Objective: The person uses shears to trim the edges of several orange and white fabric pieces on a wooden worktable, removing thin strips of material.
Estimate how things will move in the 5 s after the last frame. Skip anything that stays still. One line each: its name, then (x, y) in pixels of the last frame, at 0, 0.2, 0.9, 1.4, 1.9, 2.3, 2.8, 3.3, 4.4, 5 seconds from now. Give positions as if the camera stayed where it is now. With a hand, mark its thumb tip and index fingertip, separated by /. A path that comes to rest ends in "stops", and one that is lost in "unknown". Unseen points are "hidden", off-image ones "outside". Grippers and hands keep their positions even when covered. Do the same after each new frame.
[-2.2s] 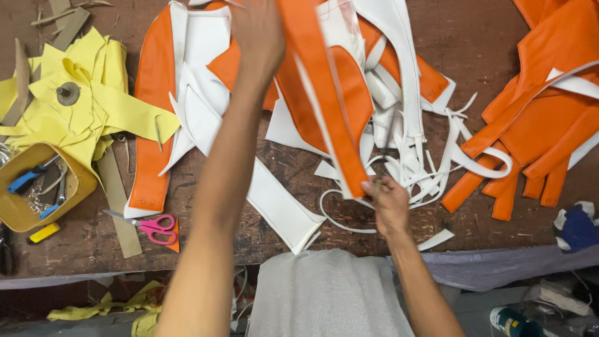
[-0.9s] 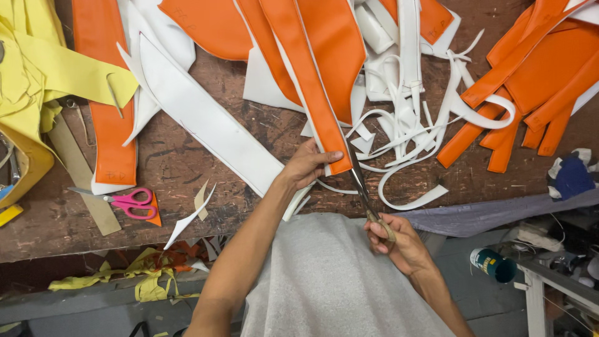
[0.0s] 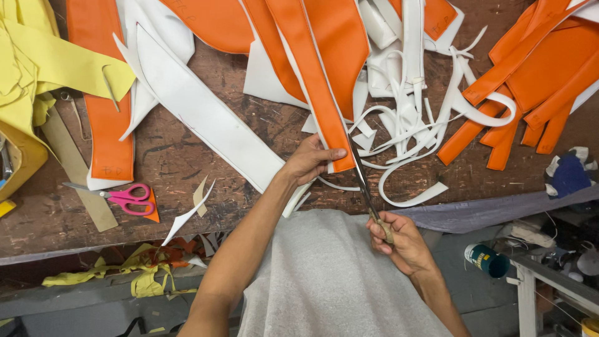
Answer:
large metal shears: (367, 194) (367, 194) (367, 187) (366, 183) (367, 178) (367, 177) (366, 177) (365, 171) (363, 162) (364, 162)
long orange strap with white backing: (312, 75) (311, 75) (319, 88) (325, 97) (328, 102) (327, 103) (330, 114) (333, 120) (333, 128) (336, 129)
left hand: (343, 151)/(343, 138) (343, 153)/(343, 142) (351, 173)/(352, 156) (354, 190)/(359, 173) (353, 200)/(358, 179) (339, 136)/(343, 127) (343, 152)/(347, 147) (349, 164)/(350, 158) (356, 193)/(361, 185) (339, 136)/(344, 128)
right hand: (375, 225)/(370, 227) (374, 226)/(370, 227) (372, 220)/(368, 219) (371, 216)/(368, 215) (372, 210)/(370, 208) (371, 207)/(370, 206) (371, 207)/(369, 207) (371, 203)/(369, 202) (371, 191)/(371, 189) (368, 188)/(366, 186)

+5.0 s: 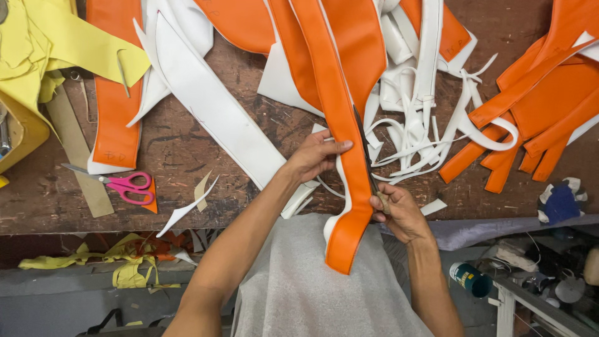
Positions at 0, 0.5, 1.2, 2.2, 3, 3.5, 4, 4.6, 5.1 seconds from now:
large metal shears: (370, 170) (369, 170) (370, 166) (369, 162) (364, 164) (366, 163) (367, 158) (372, 155) (375, 147)
long orange strap with white backing: (345, 136) (345, 136) (346, 136) (347, 134) (341, 139) (343, 144) (346, 154) (355, 164) (358, 173)
left hand: (348, 143)/(353, 135) (351, 158)/(356, 150) (357, 182)/(360, 176) (352, 163)/(341, 146) (343, 117)/(345, 112) (349, 131)/(351, 124) (353, 145)/(355, 140) (361, 173)/(365, 167) (364, 191)/(366, 181)
right hand: (371, 196)/(369, 194) (372, 196)/(371, 195) (374, 193)/(372, 192) (373, 187)/(374, 186) (368, 195)/(368, 195) (371, 192)/(367, 192) (370, 188)/(368, 188) (373, 182)/(373, 182) (377, 177)/(376, 176)

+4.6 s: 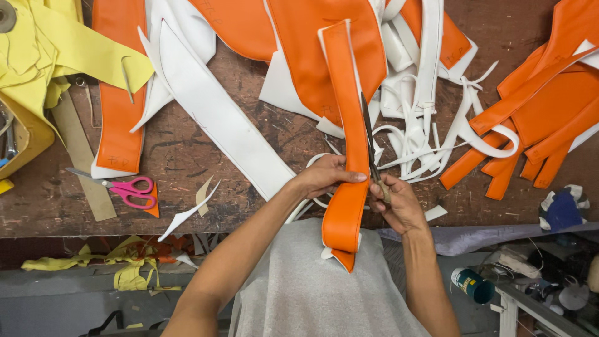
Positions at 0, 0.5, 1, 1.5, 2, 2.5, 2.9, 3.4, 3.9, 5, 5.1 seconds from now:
large metal shears: (373, 159) (375, 152) (370, 154) (370, 154) (373, 149) (375, 146) (378, 144) (381, 145) (378, 160) (383, 170) (384, 170)
long orange strap with white backing: (356, 168) (358, 177) (352, 169) (357, 180) (355, 187) (349, 198) (347, 205) (320, 148) (289, 102) (302, 132) (302, 132)
left hand: (362, 177)/(365, 171) (364, 194)/(366, 185) (355, 97)/(351, 86) (355, 118)/(354, 108) (359, 131)/(361, 121) (362, 148)/(364, 136) (363, 160)/(366, 150) (352, 101)/(348, 77) (358, 49)/(358, 20) (365, 129)/(366, 120) (365, 129)/(366, 120)
right hand: (374, 186)/(373, 186) (377, 181)/(376, 180) (370, 186)/(368, 185) (369, 184)/(363, 178) (371, 182)/(369, 180) (372, 181)/(370, 179) (374, 178)/(373, 176) (374, 181)/(372, 178) (376, 203)/(370, 194) (394, 217)/(373, 208) (394, 218)/(373, 208)

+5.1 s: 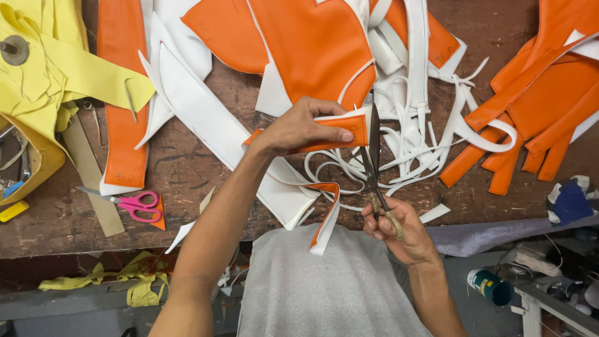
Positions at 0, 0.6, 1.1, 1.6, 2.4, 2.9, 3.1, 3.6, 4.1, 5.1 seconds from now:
large metal shears: (373, 176) (372, 174) (371, 174) (415, 152) (542, 167) (513, 123) (415, 118) (381, 169) (370, 219) (365, 209)
long orange strap with white backing: (290, 145) (290, 146) (291, 148) (295, 170) (402, 164) (410, 72) (338, 75) (318, 102) (310, 113) (312, 111)
left hand: (349, 138)/(351, 129) (350, 141)/(350, 132) (349, 143)/(348, 135) (378, 197)/(374, 171) (325, 163)/(332, 118) unknown
right hand: (386, 222)/(367, 214) (382, 220)/(367, 213) (378, 220)/(369, 217) (393, 195)/(388, 184) (522, 182)/(520, 176) (464, 162)/(469, 153) (384, 156)/(391, 150) (371, 189)/(369, 189) (380, 251)/(376, 253) (373, 245)/(371, 245)

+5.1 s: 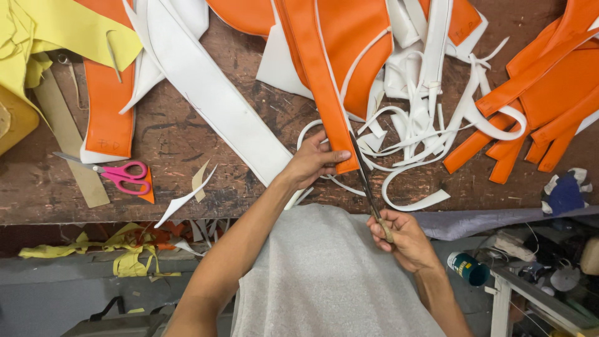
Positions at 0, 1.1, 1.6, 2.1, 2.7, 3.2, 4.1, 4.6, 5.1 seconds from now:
large metal shears: (367, 189) (366, 187) (366, 184) (366, 182) (362, 173) (363, 164) (361, 162) stops
long orange strap with white backing: (319, 80) (324, 96) (329, 107) (330, 109) (332, 110) (336, 112) (336, 114) (342, 120) (342, 121)
left hand: (346, 153)/(345, 133) (352, 181)/(352, 164) (344, 146)/(347, 136) (347, 153)/(349, 142) (341, 128)/(343, 119) (345, 138)/(348, 129) (340, 110)/(340, 100) (348, 123)/(349, 113) (349, 126)/(350, 116)
right hand: (372, 226)/(370, 225) (368, 217)/(366, 217) (368, 212)/(363, 211) (368, 212)/(366, 210) (367, 207)/(364, 205) (368, 199)/(361, 194) (365, 195)/(361, 194) (366, 189)/(359, 185) (365, 191)/(361, 189)

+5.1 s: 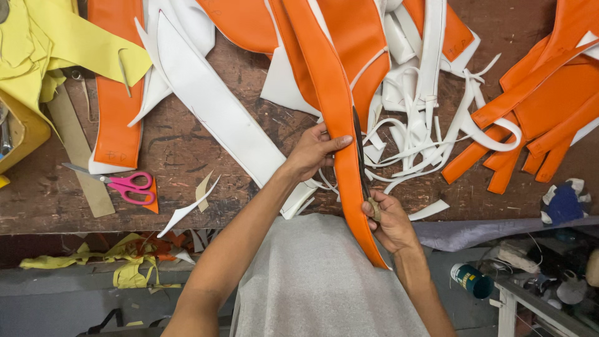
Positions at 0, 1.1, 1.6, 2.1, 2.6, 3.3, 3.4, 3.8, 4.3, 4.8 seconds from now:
large metal shears: (363, 170) (363, 168) (363, 168) (362, 169) (361, 169) (365, 172) (367, 168) (368, 140) (357, 159) (358, 159)
long orange strap with white backing: (342, 133) (344, 137) (342, 138) (340, 146) (338, 146) (335, 122) (334, 122) (335, 126) stops
left hand: (349, 138)/(350, 129) (349, 138)/(352, 133) (349, 142)/(352, 139) (345, 161)/(348, 154) (344, 161)/(345, 153) (337, 97)/(335, 89) (340, 106)/(337, 90) (341, 120)/(342, 104) (340, 123)/(340, 107) (341, 127)/(341, 113)
right hand: (364, 201)/(361, 199) (366, 198)/(357, 193) (365, 201)/(360, 201) (365, 202)/(361, 203) (365, 200)/(361, 201) (362, 206)/(356, 204) (365, 202)/(359, 201) (366, 176)/(357, 175) (370, 191)/(357, 193) (365, 192)/(356, 193)

